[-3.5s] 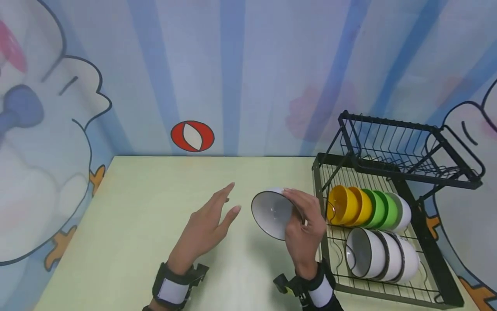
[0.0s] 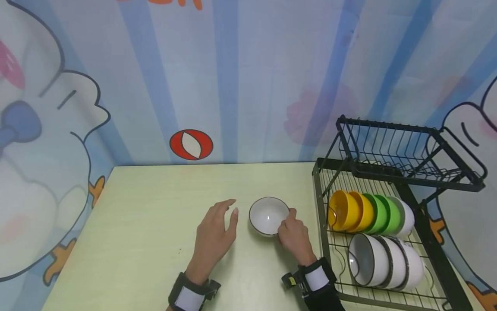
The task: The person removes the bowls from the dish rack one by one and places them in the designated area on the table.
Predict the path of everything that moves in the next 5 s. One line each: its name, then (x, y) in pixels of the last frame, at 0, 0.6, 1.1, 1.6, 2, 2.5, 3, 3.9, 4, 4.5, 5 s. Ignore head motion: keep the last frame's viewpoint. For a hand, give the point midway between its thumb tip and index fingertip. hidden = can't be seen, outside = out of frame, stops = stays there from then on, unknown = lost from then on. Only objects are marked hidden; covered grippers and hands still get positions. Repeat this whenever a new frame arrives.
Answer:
left hand: (237, 201) (237, 201) (240, 203) (242, 205) (243, 205) (245, 210) (246, 218) (238, 234) (226, 232) (195, 225) (189, 223)
right hand: (284, 212) (285, 209) (286, 207) (301, 201) (329, 200) (335, 204) (339, 215) (344, 229) (344, 230) (347, 236) unknown

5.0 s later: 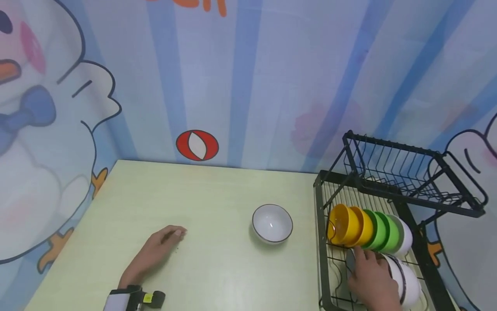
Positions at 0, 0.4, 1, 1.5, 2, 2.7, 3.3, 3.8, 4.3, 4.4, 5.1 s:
white bowl with dark rim: (365, 273) (364, 272) (359, 259) (348, 256) (337, 252) (325, 243) (307, 223) (296, 217) (287, 216) (286, 216) (281, 217)

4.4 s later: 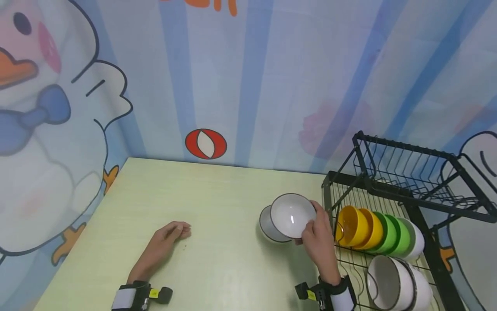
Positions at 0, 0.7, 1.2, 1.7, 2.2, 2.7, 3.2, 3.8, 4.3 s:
white bowl with dark rim: (294, 216) (288, 218) (284, 219) stops
right hand: (305, 207) (301, 210) (297, 212) (295, 213) (292, 212) (296, 211) (311, 210) (338, 220) (362, 231)

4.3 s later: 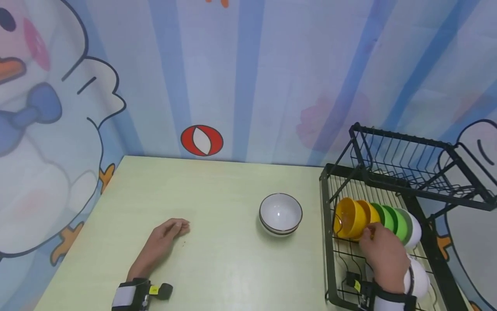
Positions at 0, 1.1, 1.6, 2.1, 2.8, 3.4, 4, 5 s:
white bowl with dark rim: (404, 278) hidden hidden (385, 273) (382, 270) (370, 265) (357, 260) (316, 228)

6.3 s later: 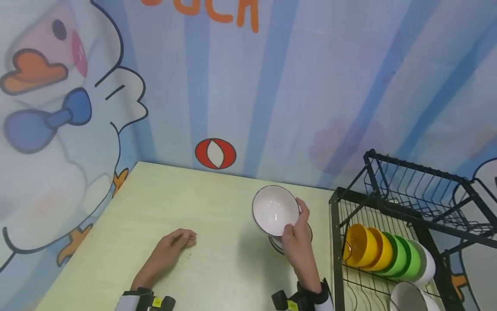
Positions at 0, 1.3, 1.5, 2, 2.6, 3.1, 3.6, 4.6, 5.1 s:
white bowl with dark rim: (276, 211) (255, 213) (251, 215) (247, 220) (241, 225) stops
right hand: (290, 207) (265, 213) (263, 214) (259, 217) (255, 221) (253, 222) (252, 222) (244, 230) (257, 229)

